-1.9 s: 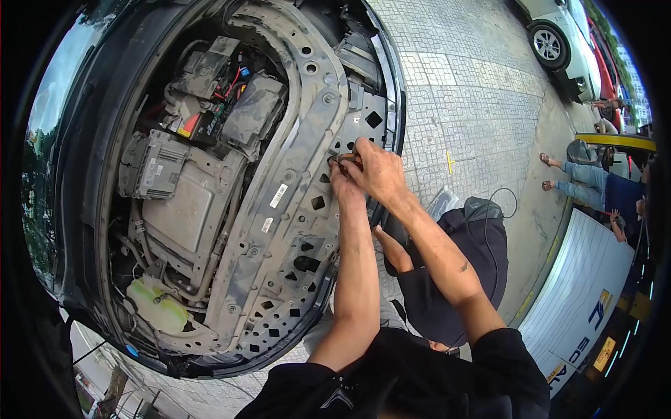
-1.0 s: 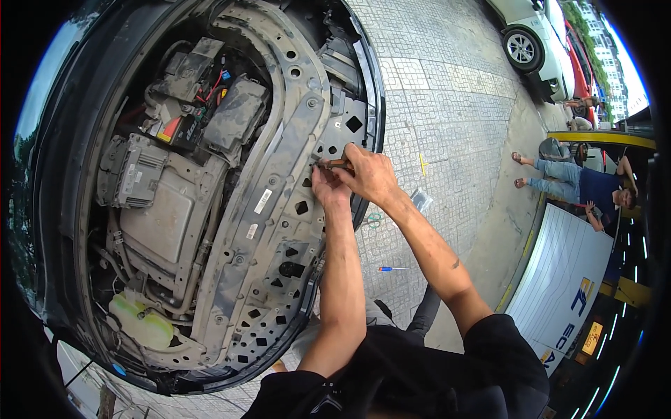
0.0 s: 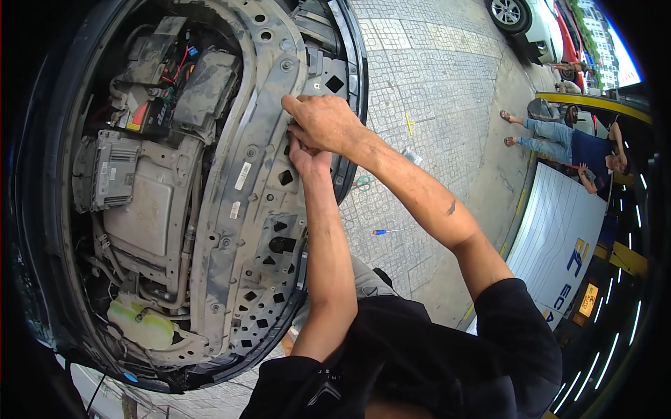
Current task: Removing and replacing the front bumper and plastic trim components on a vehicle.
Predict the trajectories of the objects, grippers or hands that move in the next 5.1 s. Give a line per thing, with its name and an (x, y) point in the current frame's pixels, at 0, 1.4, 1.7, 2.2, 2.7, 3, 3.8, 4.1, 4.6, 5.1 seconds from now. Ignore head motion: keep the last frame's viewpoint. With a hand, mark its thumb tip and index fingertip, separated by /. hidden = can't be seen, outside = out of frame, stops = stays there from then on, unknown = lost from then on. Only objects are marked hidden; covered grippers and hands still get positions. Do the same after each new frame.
orange and black folding hex key set: (297, 126) (283, 120) (289, 120) (290, 126) (286, 119) (281, 121) (294, 125) (293, 123) (292, 121) (285, 134)
left hand: (292, 129)/(298, 118) (300, 131)/(285, 111) (296, 140)/(290, 121) (297, 137)/(286, 117) (295, 133)/(292, 116) (290, 127)/(282, 113) (300, 139)/(290, 118) (303, 128)/(292, 117) (304, 126)/(293, 113) (298, 138)/(281, 131)
right hand: (294, 128)/(300, 112) (288, 131)/(298, 114) (286, 132)/(300, 113) (297, 136)/(290, 108) (300, 124)/(301, 105) (306, 129)/(300, 115) (299, 133)/(304, 112) (288, 119)/(302, 95) (293, 110)/(302, 98) (274, 125)/(279, 108)

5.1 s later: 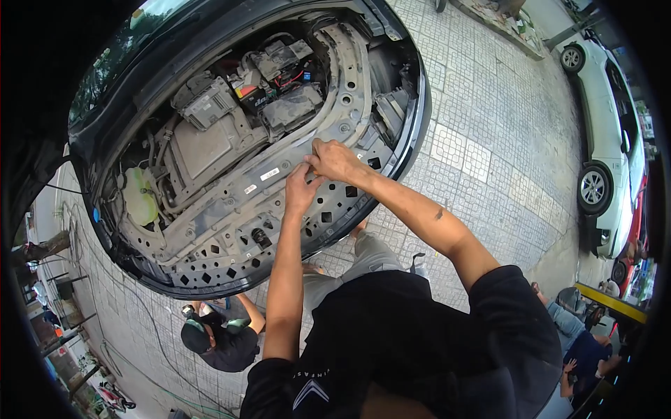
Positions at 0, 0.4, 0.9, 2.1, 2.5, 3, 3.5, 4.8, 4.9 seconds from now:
orange and black folding hex key set: (313, 168) (321, 165) (322, 167) (335, 154) (326, 156) (333, 158) (335, 159) (325, 162) (324, 163)
left hand: (321, 178)/(315, 165) (323, 172)/(311, 161) (333, 170)/(314, 155) (342, 298)/(344, 297) (322, 308)/(323, 305) (325, 314)/(328, 312) (315, 310)/(319, 306) (323, 313)/(326, 310) (322, 314)/(326, 311)
right hand: (307, 156)/(320, 149) (318, 170)/(320, 153) (320, 163)/(326, 151) (335, 159)/(331, 138) (325, 159)/(333, 152) (331, 166)/(341, 155) (325, 165)/(339, 161) (341, 164)/(323, 160) (328, 168)/(321, 161)

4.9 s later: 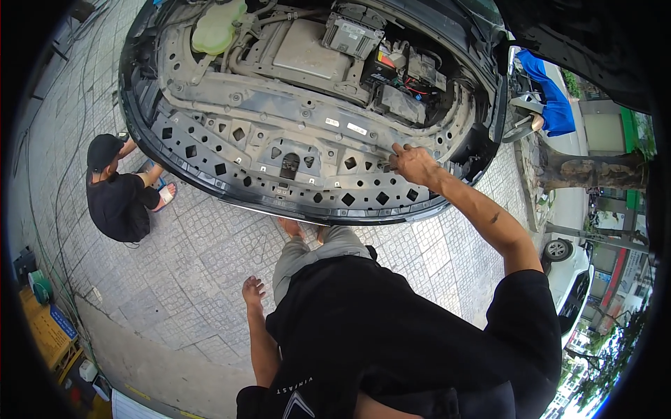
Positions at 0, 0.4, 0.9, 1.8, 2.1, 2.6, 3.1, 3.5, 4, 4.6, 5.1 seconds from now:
left hand: (252, 276)/(253, 276) (251, 275)/(253, 275) (254, 277)/(255, 277) (259, 279)/(260, 279) (264, 279)/(265, 279) (268, 277)/(272, 278) (266, 276)/(268, 276) (265, 278)/(267, 278) (258, 280)/(259, 280) stops
right hand: (393, 168)/(391, 158) (392, 163)/(402, 150) (399, 166)/(400, 149) (399, 165)/(401, 146) (404, 161)/(408, 141) (402, 164)/(405, 145) (406, 162)/(399, 143) (395, 163)/(411, 156) (393, 165)/(400, 155) stops

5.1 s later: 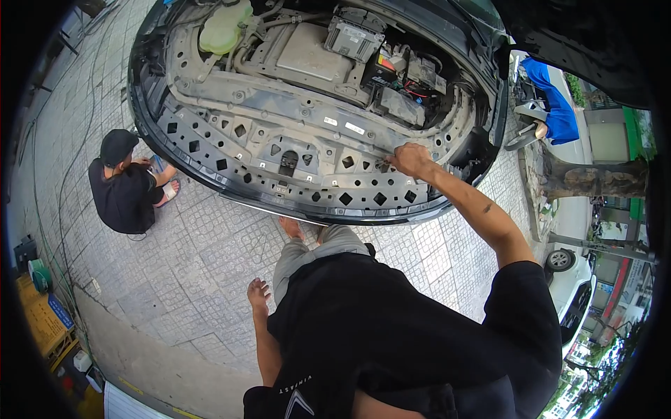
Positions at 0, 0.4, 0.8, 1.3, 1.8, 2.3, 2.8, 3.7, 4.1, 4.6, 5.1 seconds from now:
orange and black folding hex key set: (392, 159) (387, 162) (384, 162) (387, 166) (383, 163) (381, 166) (385, 168) (385, 178) (389, 185) (365, 290) (353, 322)
left hand: (257, 278)/(258, 279) (256, 277)/(258, 278) (257, 276)/(258, 277) (258, 282)/(260, 282) (254, 278)/(256, 278) (265, 295)/(268, 295) (273, 295)/(276, 296) (339, 309)/(339, 308) (370, 321)/(369, 318) (401, 328)/(400, 325) (445, 336)/(444, 334)
right hand: (391, 164)/(398, 156) (387, 160)/(393, 153) (382, 165)/(387, 155) (390, 165)/(398, 166) (386, 166)/(393, 154) (397, 168)/(397, 161) (392, 169)/(401, 157) (387, 155)/(396, 151) (384, 151)/(393, 143) (363, 262)/(361, 247) (361, 309)/(361, 298)

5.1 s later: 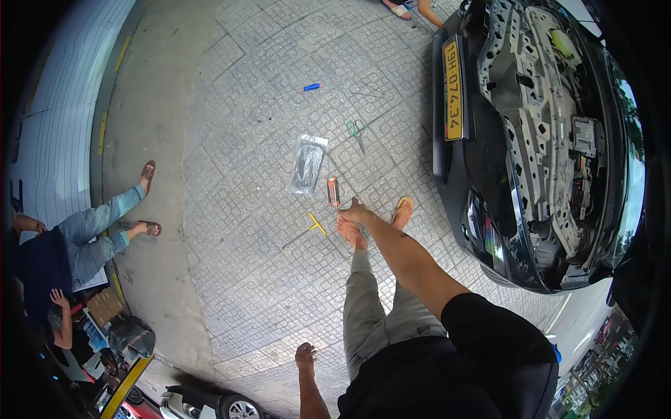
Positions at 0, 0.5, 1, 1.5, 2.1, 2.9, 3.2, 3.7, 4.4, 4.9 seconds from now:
orange and black folding hex key set: (333, 191) (306, 176) hidden hidden hidden hidden hidden hidden hidden hidden
left hand: (308, 345)/(308, 342) (304, 256)/(299, 251) (441, 279)/(436, 273) (488, 320)/(487, 309) (536, 312)/(533, 306) (576, 293)/(574, 289) (579, 285)/(576, 281) (585, 273)/(583, 271) (611, 260)/(610, 258) (623, 236)/(622, 232)
right hand: (338, 208)/(349, 207) (422, 273)/(420, 272) (437, 359)/(434, 358) (413, 360)/(409, 358) (494, 352)/(490, 351) (538, 329)/(536, 329) (552, 323)/(549, 322) (584, 313)/(582, 312) (589, 294)/(587, 293) (604, 280)/(602, 280)

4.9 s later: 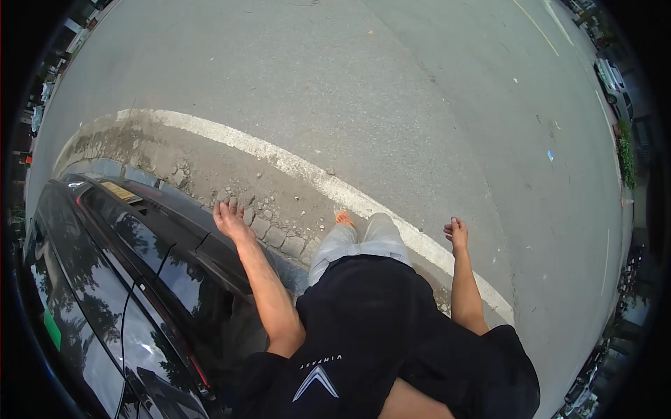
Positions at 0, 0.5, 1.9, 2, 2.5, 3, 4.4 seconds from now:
black car tailgate: (121, 262) (121, 262) (113, 267) (113, 267) (105, 241) (59, 171) hidden
left hand: (225, 203)/(221, 201) (156, 202)/(160, 202) (143, 212)/(138, 213) (143, 211)/(138, 209) (118, 185)/(117, 186) (69, 90)/(64, 110) (176, 99)/(191, 108)
right hand: (453, 219)/(451, 217) (403, 102)/(407, 107) (170, 73)/(176, 75) (158, 74)/(164, 76) (162, 109)/(170, 108) (127, 102)/(133, 124) (112, 135)/(107, 151)

